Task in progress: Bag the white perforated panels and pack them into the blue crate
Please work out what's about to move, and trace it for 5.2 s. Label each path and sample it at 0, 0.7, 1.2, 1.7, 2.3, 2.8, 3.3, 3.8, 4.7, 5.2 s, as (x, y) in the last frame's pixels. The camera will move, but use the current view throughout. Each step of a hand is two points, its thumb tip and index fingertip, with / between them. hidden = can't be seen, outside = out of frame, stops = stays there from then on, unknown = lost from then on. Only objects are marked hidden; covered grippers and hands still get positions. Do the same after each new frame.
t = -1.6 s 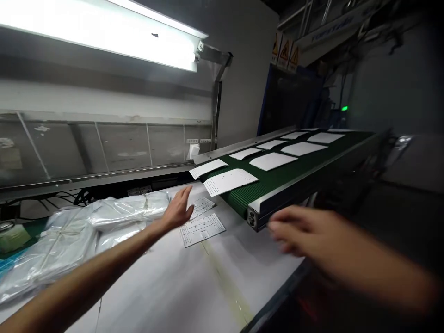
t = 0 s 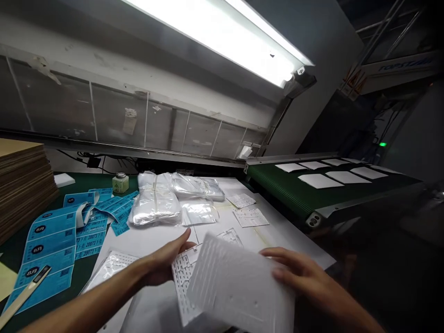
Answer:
white perforated panel: (241, 289) (231, 253) (245, 250) (251, 253) (251, 252) (253, 252) (255, 247) (254, 243) (291, 259) (258, 257)
white perforated panel: (186, 277) (224, 254) hidden hidden hidden hidden hidden hidden hidden hidden
clear plastic bag: hidden hidden hidden hidden (204, 211) (206, 211) (207, 204) (211, 190) (249, 249) (248, 240)
left hand: (193, 231)/(205, 257) (214, 269)/(217, 262) (215, 210)/(210, 217) (211, 218)/(207, 216) (213, 217)/(210, 218) (209, 209)/(207, 211) (208, 198)/(205, 198) (208, 184)/(204, 183) (245, 234)/(245, 235) (237, 241)/(238, 233)
right hand: (269, 265)/(258, 253) (239, 264)/(232, 249) (250, 252)/(242, 248) (256, 249)/(249, 252) (256, 249)/(250, 252) (257, 249)/(250, 252) (258, 247)/(253, 242) (251, 242)/(244, 244) (297, 272)/(285, 273) (269, 265)/(261, 253)

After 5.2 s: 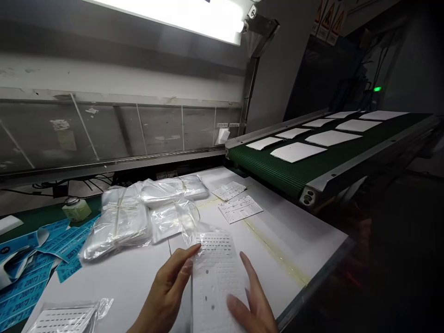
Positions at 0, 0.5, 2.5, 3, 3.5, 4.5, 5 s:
white perforated panel: (218, 285) (214, 261) (139, 293) (120, 287) hidden hidden (100, 325)
white perforated panel: (298, 152) (298, 152) (298, 152) (298, 152) (283, 153) (283, 141) (148, 325)
white perforated panel: (264, 142) (264, 142) (264, 142) (264, 142) (264, 142) (228, 175) (81, 321)
clear plastic bag: (212, 254) (218, 250) (146, 284) (125, 283) hidden hidden (106, 312)
left hand: (191, 263)/(198, 246) (203, 248)/(189, 220) (140, 302)/(156, 290) (122, 282)/(129, 254) (226, 182)/(227, 182) (212, 168)/(217, 179) (166, 249)/(170, 266)
right hand: (240, 289)/(242, 261) (227, 266)/(232, 235) (181, 286)/(182, 268) (141, 301)/(146, 281) (264, 160)/(279, 148) (265, 163)/(275, 151) outside

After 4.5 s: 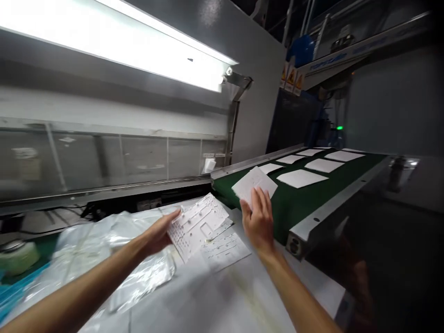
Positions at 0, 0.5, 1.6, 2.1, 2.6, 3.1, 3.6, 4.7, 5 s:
white perforated panel: (255, 188) hidden outside outside outside outside outside stops
white perforated panel: (198, 227) outside outside hidden hidden hidden hidden hidden hidden
clear plastic bag: hidden hidden hidden (133, 275) (135, 266) (135, 217) (130, 228) stops
left hand: (185, 211)/(192, 222) outside outside (137, 266)/(142, 242) (133, 252)/(136, 255) (128, 211)/(132, 211) (151, 283)/(145, 281) (150, 282)/(149, 286) (150, 280)/(147, 285)

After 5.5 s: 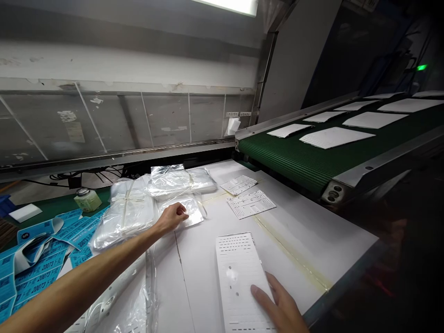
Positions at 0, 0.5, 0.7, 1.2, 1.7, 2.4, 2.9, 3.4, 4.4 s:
white perforated panel: (241, 282) (243, 281) (244, 282) (246, 285) (230, 252) (236, 251) (277, 273) (228, 297) (231, 286)
clear plastic bag: (183, 212) (182, 212) (182, 211) (200, 226) (227, 302) (230, 310) (222, 268) (218, 247) (234, 270)
left hand: (190, 214)/(187, 215) (180, 201)/(180, 206) (179, 198)/(177, 203) (202, 215)/(203, 223) (225, 268)/(221, 280) (216, 278)/(210, 293) (213, 243)/(216, 237) (200, 237)/(209, 229) (216, 285)/(215, 241)
right hand: (256, 277)/(251, 269) (258, 275)/(258, 263) (260, 275)/(265, 256) (256, 278)/(250, 267) (235, 276)/(225, 272) (244, 279)/(235, 281) (285, 272)/(278, 262) (256, 314)/(242, 294) (248, 288)/(245, 269)

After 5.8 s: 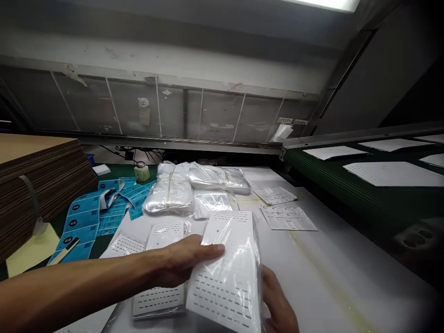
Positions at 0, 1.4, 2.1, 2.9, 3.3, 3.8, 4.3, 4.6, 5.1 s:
white perforated panel: (395, 173) (389, 175) (394, 175) (262, 310) (251, 264) (242, 262) (239, 259) (236, 264) (249, 283)
white perforated panel: (333, 152) (333, 152) (344, 130) (212, 256) (261, 241) (257, 245) (256, 241) (259, 247) hidden
left hand: (227, 251)/(230, 259) (248, 187)/(245, 177) (335, 139)/(328, 138) (245, 251)/(251, 256) (249, 248)/(258, 237) (251, 238)/(250, 246) (246, 242)/(242, 250) (252, 250)/(245, 256) (242, 220)/(237, 224)
right hand: (245, 292)/(240, 272) (355, 170)/(385, 162) (374, 171)/(381, 167) (350, 318)/outside (308, 255)/(296, 249) (292, 254)/(286, 246) (293, 255)/(285, 240) (290, 257)/(288, 242) (276, 286)/(271, 279)

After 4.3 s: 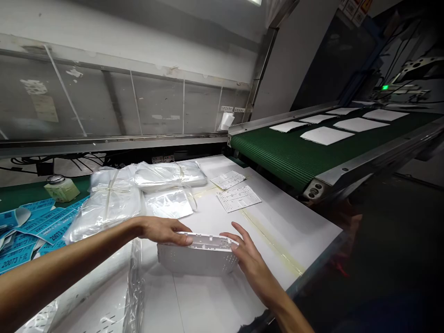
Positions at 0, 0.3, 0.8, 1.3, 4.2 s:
white perforated panel: (198, 256) (194, 263) (207, 276) (249, 253) (221, 267)
clear plastic bag: hidden (168, 201) (168, 201) (174, 203) (230, 223)
left hand: (193, 243)/(194, 251) (198, 251)/(197, 257) (189, 218)/(189, 222) (176, 204)/(176, 210) (203, 229)/(204, 236)
right hand: (237, 238)/(233, 223) (235, 241)/(235, 225) (226, 275)/(222, 269) (264, 244)/(255, 240) (238, 284)/(244, 251)

